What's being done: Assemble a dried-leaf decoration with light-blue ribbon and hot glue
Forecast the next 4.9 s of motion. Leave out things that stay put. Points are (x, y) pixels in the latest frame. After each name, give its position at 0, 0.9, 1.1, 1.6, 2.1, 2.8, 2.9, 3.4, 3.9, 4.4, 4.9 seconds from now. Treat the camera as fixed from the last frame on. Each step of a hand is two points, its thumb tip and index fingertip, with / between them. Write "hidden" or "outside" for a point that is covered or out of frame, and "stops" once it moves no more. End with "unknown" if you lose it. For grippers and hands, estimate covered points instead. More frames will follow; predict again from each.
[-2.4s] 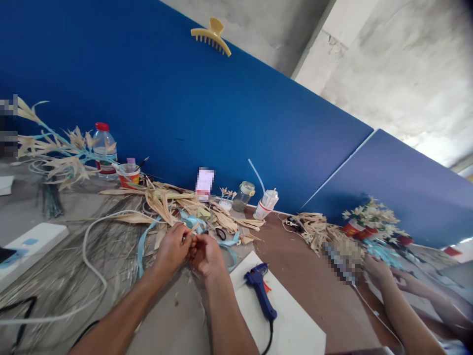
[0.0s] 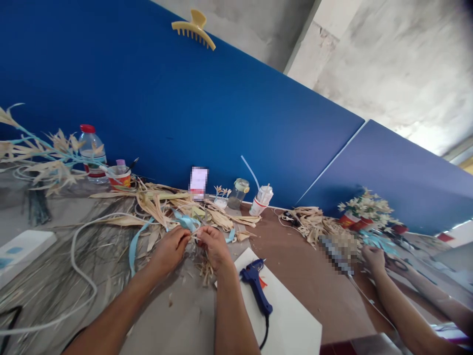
small dried-leaf flower on wire stem: (194, 236) (194, 235) (195, 235) (196, 236) (197, 242) (182, 229) (182, 229) (182, 227) (180, 226) (172, 219) (176, 218)
left hand: (190, 236)/(192, 239) (190, 235)/(193, 239) (191, 236)/(193, 239) (194, 239)/(196, 242) (195, 242)/(197, 245) (186, 232)/(183, 235) (186, 232)/(183, 234) (185, 229)/(184, 235) (183, 227)/(180, 233) (177, 222)/(173, 223) (175, 222)/(179, 223)
right hand: (198, 233)/(198, 234) (198, 234)/(198, 232) (202, 228)/(201, 229) (200, 232)/(200, 234) (194, 237)/(196, 239) (205, 224)/(204, 229) (205, 225)/(204, 229) (205, 226)/(205, 228) (205, 226)/(205, 228) (167, 252)/(172, 248) (168, 250)/(172, 251)

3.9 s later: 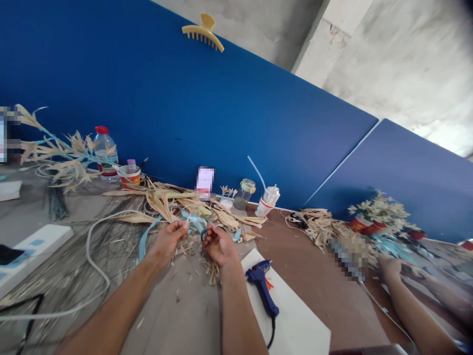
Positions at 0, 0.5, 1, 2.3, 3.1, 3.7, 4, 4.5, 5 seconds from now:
small dried-leaf flower on wire stem: (187, 224) (180, 218) (184, 216) (180, 214) (182, 220) stops
left hand: (190, 225)/(187, 231) (184, 221)/(181, 221) (183, 220)/(187, 221) (181, 221)/(181, 222) (181, 224)/(181, 223) (182, 224)/(183, 224) stops
right hand: (212, 225)/(212, 227) (175, 249)/(179, 246) (176, 247)/(180, 249) (178, 245)/(175, 247) (191, 239)/(184, 237) (190, 242)/(185, 243) (200, 228)/(200, 231) (203, 227)/(202, 231) (199, 233)/(195, 234)

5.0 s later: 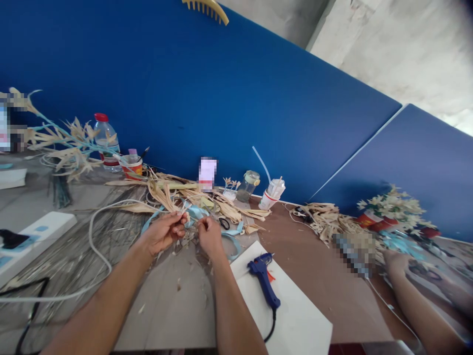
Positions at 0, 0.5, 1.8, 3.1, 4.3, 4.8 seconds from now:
thin dried-leaf strip: (200, 223) (197, 222) hidden (202, 247) (194, 247) (194, 247)
left hand: (184, 216)/(185, 216) (187, 216)/(187, 218) (185, 215)/(185, 216) (196, 219)/(190, 223) (192, 217)/(186, 220) (192, 219)/(187, 219)
right hand: (200, 225)/(196, 225) (199, 221)/(199, 224) (193, 235)/(187, 234) (197, 219)/(200, 224) (195, 229)/(191, 230) (192, 228)/(190, 231)

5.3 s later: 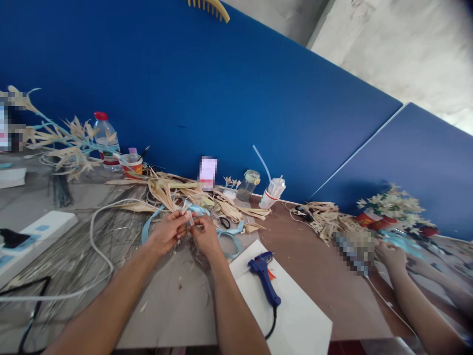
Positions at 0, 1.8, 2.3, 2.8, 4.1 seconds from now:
small dried-leaf flower on wire stem: (188, 214) (179, 208) (171, 205) stops
black-handled scissors: (224, 222) (222, 210) (202, 221) (182, 231) (182, 232)
thin dried-leaf strip: (195, 247) (223, 245) (206, 252) (189, 259) (188, 259)
left hand: (193, 214)/(190, 218) (187, 213)/(182, 215) (180, 209)/(175, 211) (178, 208)/(175, 212) (180, 208)/(177, 214)
right hand: (191, 227)/(190, 225) (223, 210)/(217, 205) unknown

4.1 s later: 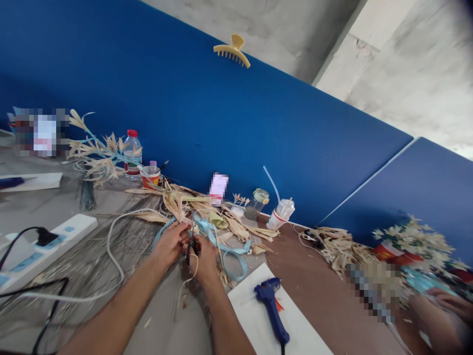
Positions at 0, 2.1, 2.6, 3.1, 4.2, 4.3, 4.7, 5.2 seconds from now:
small dried-leaf flower on wire stem: (185, 220) (178, 212) (179, 212) (182, 214) (197, 226) (201, 230) (205, 232) (200, 227)
black-handled scissors: (190, 246) (187, 243) (188, 244) (208, 238) (226, 241) stops
thin dried-leaf strip: (194, 275) (192, 281) (193, 280) (208, 264) (212, 261) (208, 265) (211, 263) (219, 257)
left hand: (192, 221)/(188, 227) (187, 220)/(183, 221) (186, 219)/(184, 222) (192, 221)/(186, 222) (204, 230)/(200, 232) unknown
right hand: (191, 248)/(190, 237) (187, 254)/(185, 243) (189, 253)/(185, 244) (206, 239)/(209, 231) (214, 233)/(211, 228) (207, 234)/(204, 228) (211, 234)/(209, 236) (218, 230)/(219, 231)

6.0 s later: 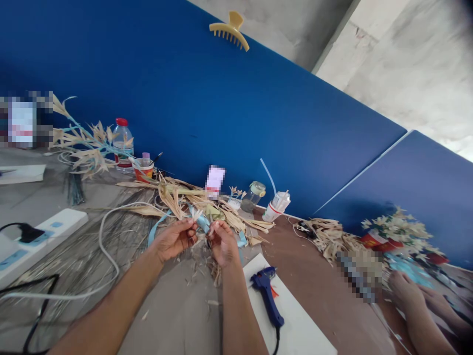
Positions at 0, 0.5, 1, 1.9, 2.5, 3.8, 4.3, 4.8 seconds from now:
small dried-leaf flower on wire stem: (195, 220) (200, 223) (199, 221) (199, 225) stops
left hand: (195, 223)/(193, 222) (200, 227)/(196, 227) (197, 226)/(196, 223) (201, 228)/(199, 228) (203, 232)/(200, 231) (201, 230)/(198, 227) stops
right hand: (215, 225)/(216, 226) (209, 226)/(212, 228) (209, 227)/(212, 229) (200, 233)/(201, 237) (199, 234)/(203, 242) (208, 225)/(208, 229) stops

